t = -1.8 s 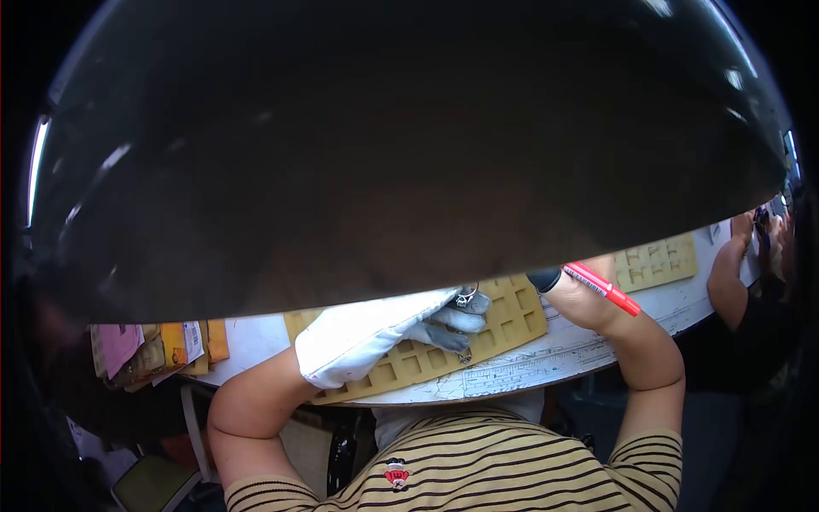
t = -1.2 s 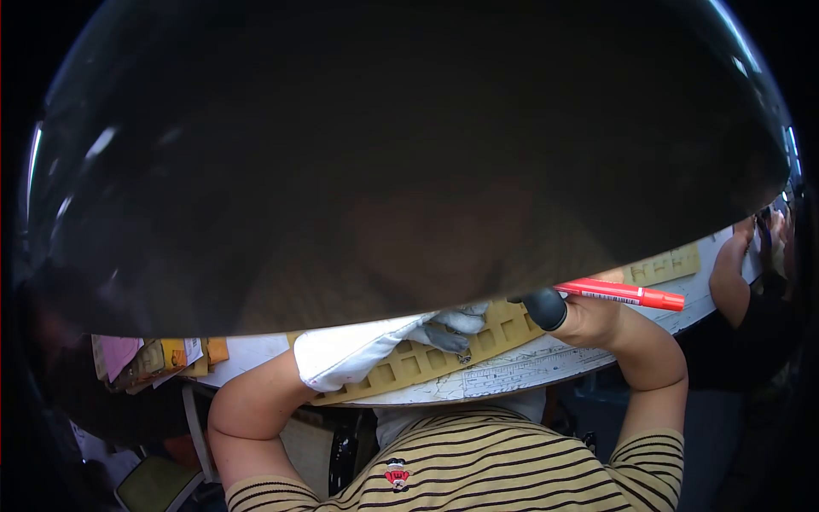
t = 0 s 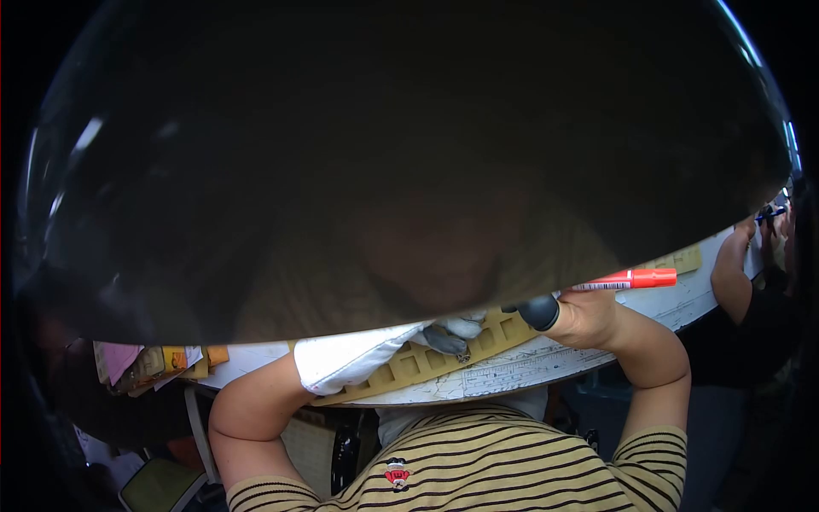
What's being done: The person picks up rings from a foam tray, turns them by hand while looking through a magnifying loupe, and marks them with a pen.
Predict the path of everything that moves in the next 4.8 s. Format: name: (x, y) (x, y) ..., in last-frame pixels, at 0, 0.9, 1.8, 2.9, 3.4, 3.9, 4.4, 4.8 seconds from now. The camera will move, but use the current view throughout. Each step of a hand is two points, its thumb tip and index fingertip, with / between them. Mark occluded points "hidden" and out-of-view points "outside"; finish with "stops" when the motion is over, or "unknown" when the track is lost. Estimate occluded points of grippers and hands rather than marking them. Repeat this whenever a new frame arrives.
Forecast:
red marker pen: (607, 282) (587, 294) (560, 272) (561, 282) (543, 298) (531, 321) (543, 299) (532, 324)
left hand: (451, 292)/(462, 303) (456, 291)/(462, 298) (452, 291)/(461, 291) (449, 286)/(454, 288) (448, 283)/(462, 287) (449, 288)/(468, 290) (448, 295)/(460, 289) (455, 302)/(457, 293)
right hand: (503, 295)/(503, 282) (488, 303)/(492, 286) (484, 283)/(478, 276) (482, 285)/(471, 264) (481, 301)/(478, 268) (497, 306)/(506, 296) (488, 293)/(483, 270) (502, 315)/(507, 298)

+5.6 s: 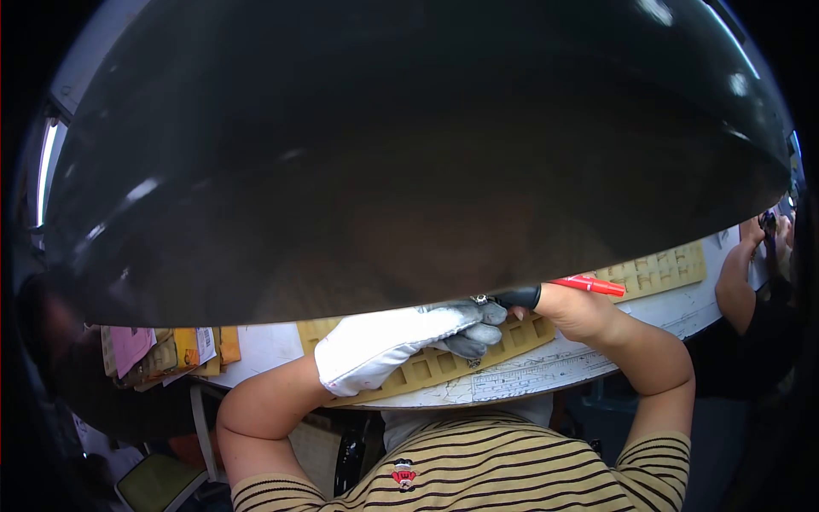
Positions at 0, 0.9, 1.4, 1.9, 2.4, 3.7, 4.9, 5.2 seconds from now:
silver ring with stone setting: (481, 300) hidden hidden hidden (471, 282) (482, 286) stops
red marker pen: (573, 283) (582, 280) (586, 283) (578, 285) (551, 321) (556, 328) (548, 318) (553, 315)
left hand: (480, 307)/(486, 304) (473, 301)/(484, 305) (468, 301)/(478, 302) (468, 302)/(475, 298) (457, 307)/(453, 271) (457, 302)/(460, 279) (449, 303)/(455, 278) (456, 304)/(456, 282)
right hand: (494, 290)/(482, 285) (500, 289)/(483, 281) (502, 289)/(482, 280) (497, 290)/(483, 285) (516, 300)/(503, 268) (505, 294)/(509, 279) (498, 304)/(501, 272) (488, 309)/(488, 275)

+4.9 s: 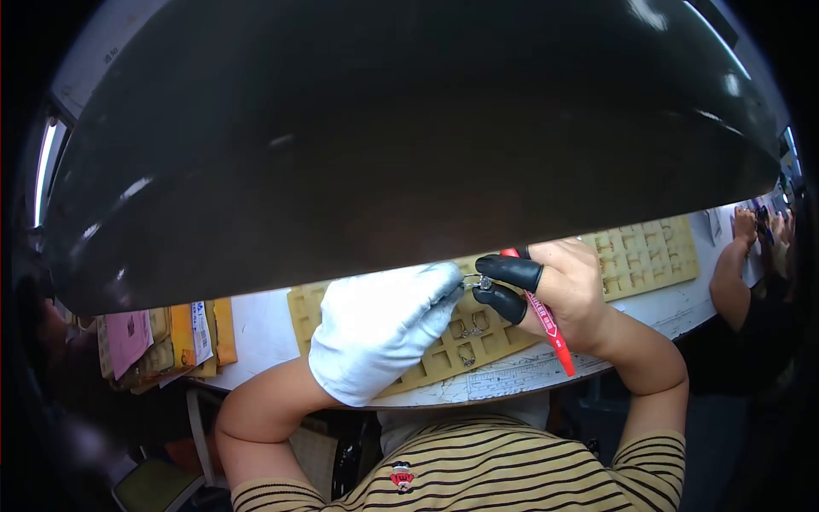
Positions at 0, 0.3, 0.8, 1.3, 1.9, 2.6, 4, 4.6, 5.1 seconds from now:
red marker pen: (541, 314) (546, 310) (552, 305) (548, 305) (546, 313) (549, 325) (544, 331) (548, 322) (562, 324)
left hand: (444, 301)/(450, 276) (451, 302)/(450, 281) (450, 298)/(447, 279) (453, 300)/(451, 279) (452, 299)/(448, 266) (465, 304)/(467, 287) (457, 319)/(457, 294) (470, 316)/(461, 280) (470, 317)/(468, 290)
right hand: (492, 301)/(494, 269) (482, 306)/(481, 272) (486, 300)/(488, 265) (482, 296)/(483, 267) (502, 299)/(490, 273) (495, 304)/(497, 283) (496, 310)/(494, 291) (496, 309)/(484, 281) (499, 305)/(495, 277)

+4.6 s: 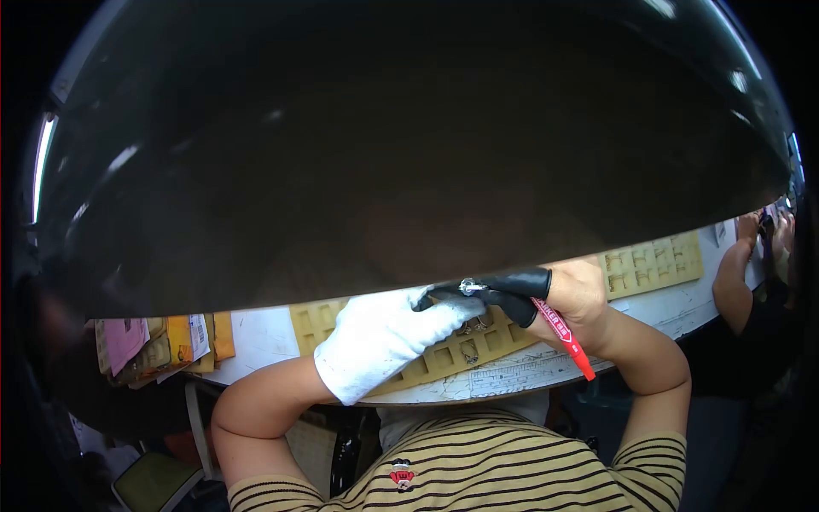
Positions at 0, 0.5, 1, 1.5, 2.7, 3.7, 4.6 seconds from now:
silver ring with stone setting: (470, 287) (472, 290) hidden hidden hidden (462, 282) (466, 303)
red marker pen: (554, 323) (568, 325) (571, 337) (567, 337) (586, 339) (553, 252) (558, 327)
left hand: (473, 314)/(464, 276) (473, 315)/(472, 286) (469, 319)/(469, 295) (471, 319)/(474, 291) (470, 308)/(472, 285) (465, 294)/(463, 279) (461, 318)/(464, 281)
right hand: (500, 307)/(489, 279) (503, 303)/(500, 274) (495, 321)/(514, 311) (490, 322)/(509, 312) (503, 318)/(513, 308) (562, 223)/(568, 220) (529, 344)/(539, 330)

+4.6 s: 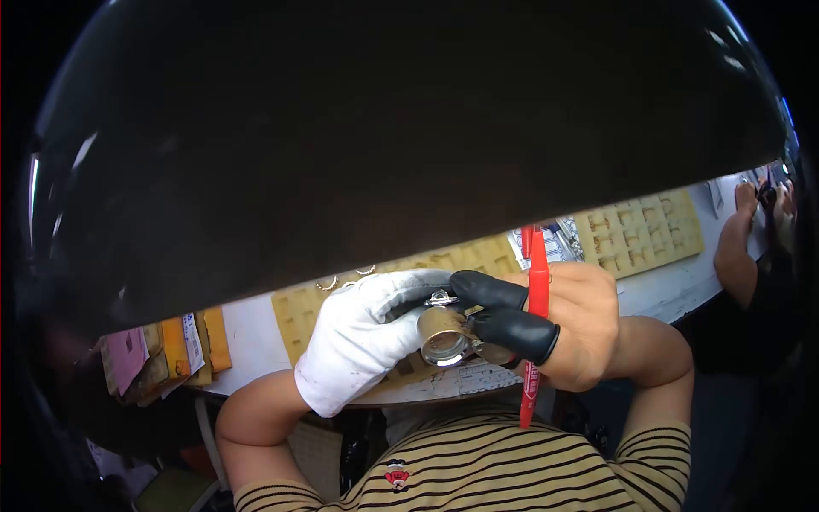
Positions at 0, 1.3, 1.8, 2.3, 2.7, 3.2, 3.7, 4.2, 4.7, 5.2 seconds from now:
silver ring with stone setting: (440, 300) (439, 311) (436, 313) (435, 314) (437, 312) (438, 312) (440, 312) (435, 317) (433, 322) (437, 317)
red marker pen: (536, 320) (541, 332) (534, 333) (532, 336) (542, 331) (544, 329) (539, 329) (546, 332) (545, 337) (535, 333)
brass magnifying loupe: (445, 337) (445, 347) (440, 350) (440, 350) (446, 343) (447, 343) (444, 342) (449, 350) stops
left hand: (435, 316)/(439, 276) (458, 346)/(447, 296) (446, 352)/(434, 289) (446, 345)/(436, 289) (450, 349)/(444, 293) (448, 331)/(454, 296) (446, 333)/(452, 301) (445, 336)/(452, 301) (444, 346)/(448, 305) (454, 345)/(452, 306)
right hand: (507, 340)/(515, 324) (532, 352)/(544, 346) (498, 345)/(531, 344) (503, 353)/(531, 346) (512, 346)/(542, 342) (532, 352)/(547, 343) (516, 348)/(538, 340) (493, 357)/(501, 328) (521, 350)/(533, 345) (496, 354)/(507, 331)

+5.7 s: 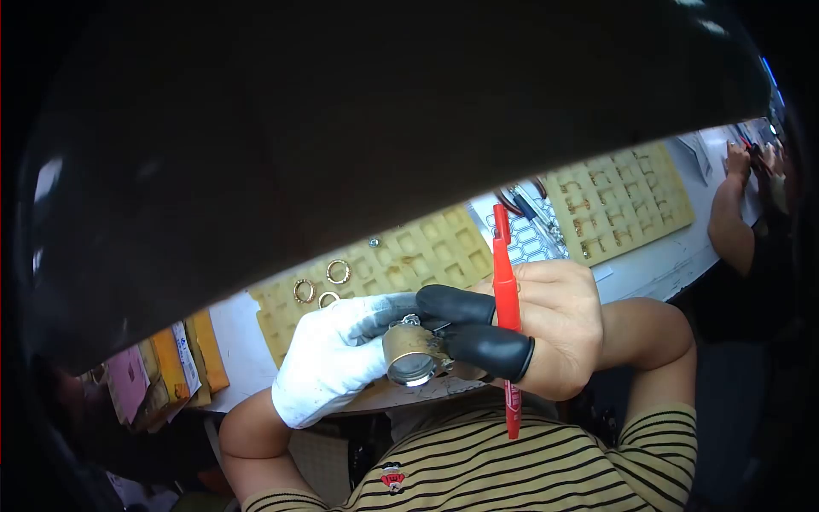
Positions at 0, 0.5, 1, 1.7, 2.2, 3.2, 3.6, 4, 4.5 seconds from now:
silver ring with stone setting: (408, 321) (405, 323) (405, 325) (404, 329) (397, 299) (415, 292) stops
red marker pen: (508, 333) (503, 335) (501, 338) (498, 341) (513, 257) (550, 323) (524, 329) (518, 326) (513, 330)
brass magnifying loupe: (413, 355) (410, 361) (407, 364) (404, 367) (454, 216) hidden hidden hidden hidden
left hand: (413, 341)/(419, 303) (422, 343)/(421, 303) (404, 343)/(409, 304) (414, 347)/(415, 305) (407, 307)/(411, 282) (410, 313)/(410, 280) (412, 317)/(415, 282) stops
right hand: (462, 358)/(469, 334) (485, 353)/(505, 346) (476, 355)/(496, 347) (478, 358)/(495, 350) (490, 211)/(495, 200) (463, 313)/(461, 287) (435, 330)/(442, 315) (431, 330)/(438, 315) (428, 329)/(431, 312)

